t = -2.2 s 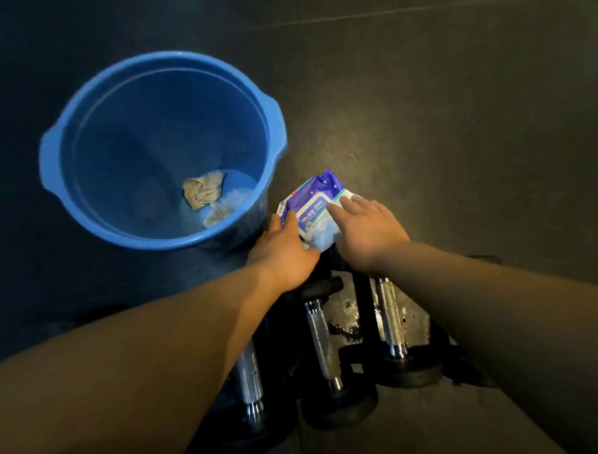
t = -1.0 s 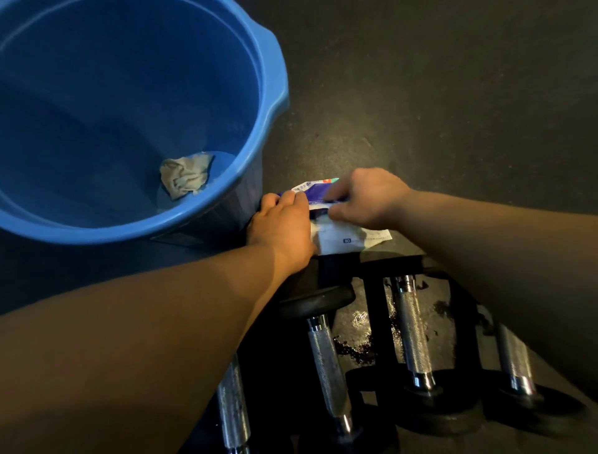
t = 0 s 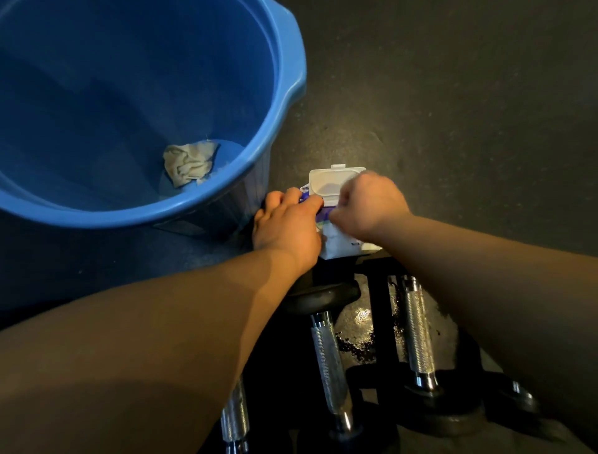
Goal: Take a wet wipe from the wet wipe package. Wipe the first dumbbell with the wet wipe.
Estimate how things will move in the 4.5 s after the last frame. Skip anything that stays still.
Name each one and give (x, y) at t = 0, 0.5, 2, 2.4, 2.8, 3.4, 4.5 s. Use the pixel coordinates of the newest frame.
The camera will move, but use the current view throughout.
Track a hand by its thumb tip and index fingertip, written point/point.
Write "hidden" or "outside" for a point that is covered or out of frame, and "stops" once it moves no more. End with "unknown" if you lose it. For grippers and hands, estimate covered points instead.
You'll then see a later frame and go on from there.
purple and white wet wipe package: (327, 222) (331, 220) (354, 215) (349, 217) (349, 216) (354, 224) (354, 224)
white wet wipe: hidden hidden (409, 173) (415, 184) (416, 181) (420, 158) hidden
left hand: (317, 228)/(320, 204) (323, 228)/(323, 200) (372, 197)/(343, 147) (334, 212)/(329, 155) (352, 230)/(343, 220) (423, 140)/(412, 168) unknown
right hand: (335, 210)/(343, 208) (344, 212)/(341, 205) (437, 145)/(443, 154) (442, 160)/(448, 167) (443, 157)/(450, 165) (451, 125)/(453, 141) unknown

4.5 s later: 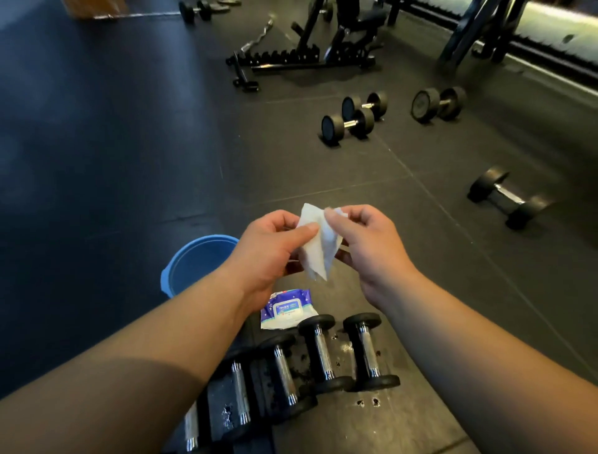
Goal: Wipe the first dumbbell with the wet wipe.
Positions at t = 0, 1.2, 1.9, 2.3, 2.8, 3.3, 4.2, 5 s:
white wet wipe: (319, 240) (324, 238) (399, 228) (427, 270) (442, 323) (412, 344) (381, 335) (361, 334)
left hand: (316, 228)/(310, 233) (313, 235)/(314, 226) (385, 230)/(381, 219) (399, 270)/(387, 249) (390, 329)/(378, 313) (378, 356)/(366, 347) (369, 352)/(355, 337) (369, 368)/(372, 348)
right hand: (325, 212)/(333, 218) (321, 254)/(318, 224) (403, 230)/(392, 213) (426, 266)/(414, 252) (442, 321)/(442, 314) (413, 342)/(412, 340) (386, 336)/(385, 341) (364, 337)/(361, 337)

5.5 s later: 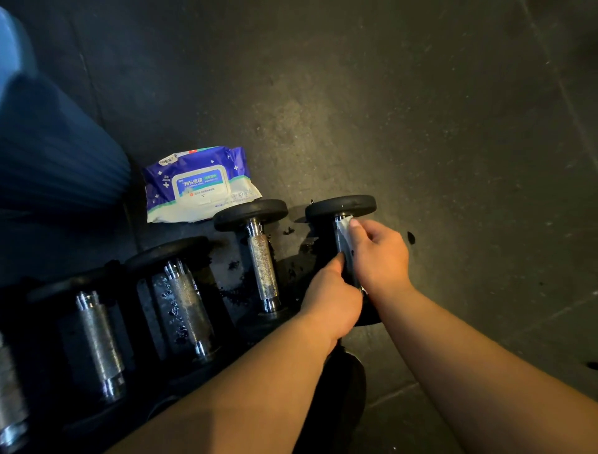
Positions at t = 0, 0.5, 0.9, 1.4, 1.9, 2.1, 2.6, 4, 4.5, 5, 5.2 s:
white wet wipe: (347, 236) (357, 231) (424, 240) (431, 274) (419, 261) (421, 263) (422, 262) (422, 253) (419, 234) (417, 216) (417, 216)
small black dumbbell with chrome handle: (348, 255) (360, 254) (409, 260) (403, 273) (402, 273) (401, 270) (401, 265) (402, 259) (399, 241) (395, 220) (394, 221)
left hand: (356, 295)/(353, 251) (377, 291)/(362, 250) (420, 290)/(412, 242) (394, 303)/(373, 230) (390, 298)/(369, 230) (388, 294)/(366, 228) (387, 284)/(362, 225) (388, 264)/(372, 222) (379, 280)/(370, 203) (376, 244)/(354, 195) (376, 244)/(357, 192)
right hand: (354, 220)/(346, 237) (353, 221)/(352, 228) (423, 235)/(416, 237) (429, 267)/(424, 272) (438, 268)/(432, 257) (439, 278)/(436, 255) (441, 270)/(429, 245) (444, 261)/(436, 246) (438, 245)/(432, 229) (435, 226)/(431, 209) (433, 226)/(429, 209)

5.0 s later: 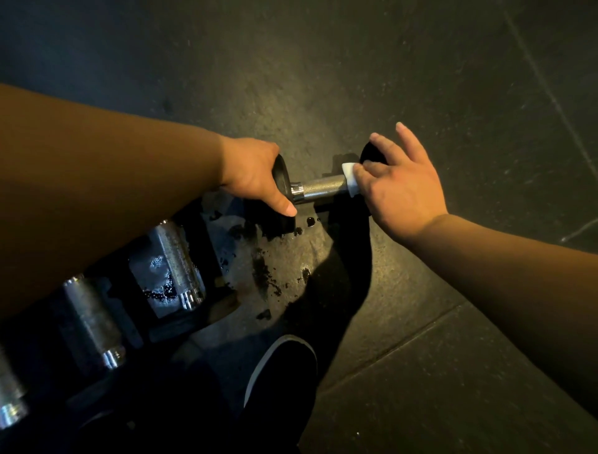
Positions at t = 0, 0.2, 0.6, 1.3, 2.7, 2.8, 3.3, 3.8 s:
white wet wipe: (350, 179) (350, 180) (347, 198) (348, 208) (373, 258) (372, 254) (360, 216) (357, 202)
small black dumbbell with chrome handle: (325, 187) (325, 188) (328, 203) (328, 211) (341, 267) (342, 267) (333, 223) (332, 210)
left hand: (295, 215)/(276, 164) (295, 215)/(278, 161) (300, 246)/(283, 169) (303, 256)/(288, 170) (308, 326)/(305, 259) (307, 323)/(307, 258) (290, 206)/(290, 184) (308, 261)/(288, 174)
right hand: (368, 188)/(365, 170) (366, 188)/(363, 169) (365, 202)/(350, 186) (361, 208)/(352, 201) (369, 242)/(372, 246) (366, 243)/(371, 243) (375, 225)/(368, 218) (371, 203)/(361, 196)

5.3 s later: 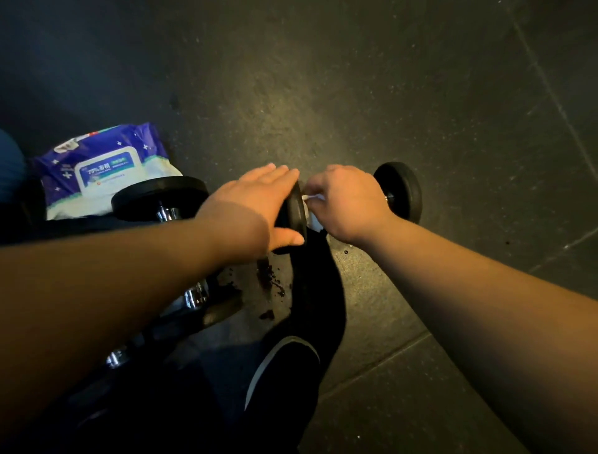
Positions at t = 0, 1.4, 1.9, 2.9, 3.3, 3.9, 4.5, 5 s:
white wet wipe: (312, 213) (306, 184) (317, 237) (316, 218) (315, 206) (317, 184) (311, 204) (316, 203)
small black dumbbell with chrome handle: (346, 201) (344, 177) (349, 231) (350, 225) (347, 212) (345, 178) (342, 186) (342, 187)
left hand: (303, 237)/(296, 162) (302, 204)/(306, 155) (312, 272)/(300, 211) (299, 218)/(294, 183) (304, 240)/(292, 170) (303, 204)/(284, 132) (298, 218)/(289, 145) (297, 217)/(293, 145)
right hand: (309, 196)/(303, 196) (308, 168)/(303, 170) (311, 220)/(314, 223) (323, 247)/(319, 221) (322, 233)/(318, 209) (314, 220)/(307, 198) (306, 212)/(310, 197) (314, 199)/(323, 198)

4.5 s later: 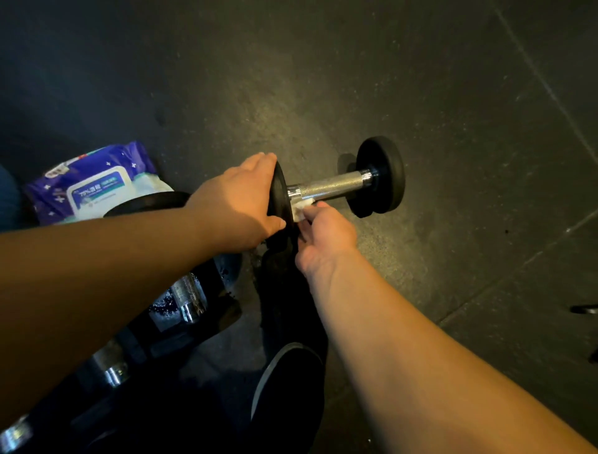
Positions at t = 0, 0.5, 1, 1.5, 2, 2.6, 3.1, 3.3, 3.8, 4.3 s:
white wet wipe: (301, 208) (304, 206) (294, 190) (304, 213) (309, 240) (313, 265) (315, 269) (316, 271) (305, 237) (302, 222)
small black dumbbell with chrome handle: (330, 187) (329, 188) (331, 184) (337, 208) (345, 238) (351, 263) (354, 273) (355, 272) (347, 236) (339, 216)
left hand: (287, 223)/(273, 151) (286, 222)/(276, 151) (286, 219)/(274, 151) (300, 254)/(282, 172) (315, 290)/(293, 208) (309, 308)/(295, 228) (317, 330)/(305, 256) (315, 323)/(306, 250) (301, 251)/(290, 214) (303, 265)/(275, 193)
right hand: (296, 215)/(299, 200) (302, 202)/(311, 200) (305, 204)/(293, 196) (307, 213)/(295, 206) (314, 239)/(301, 233) (321, 276)/(311, 265) (318, 270)/(308, 260) (322, 272)/(312, 261) (316, 259)/(310, 253) (311, 247)/(306, 240)

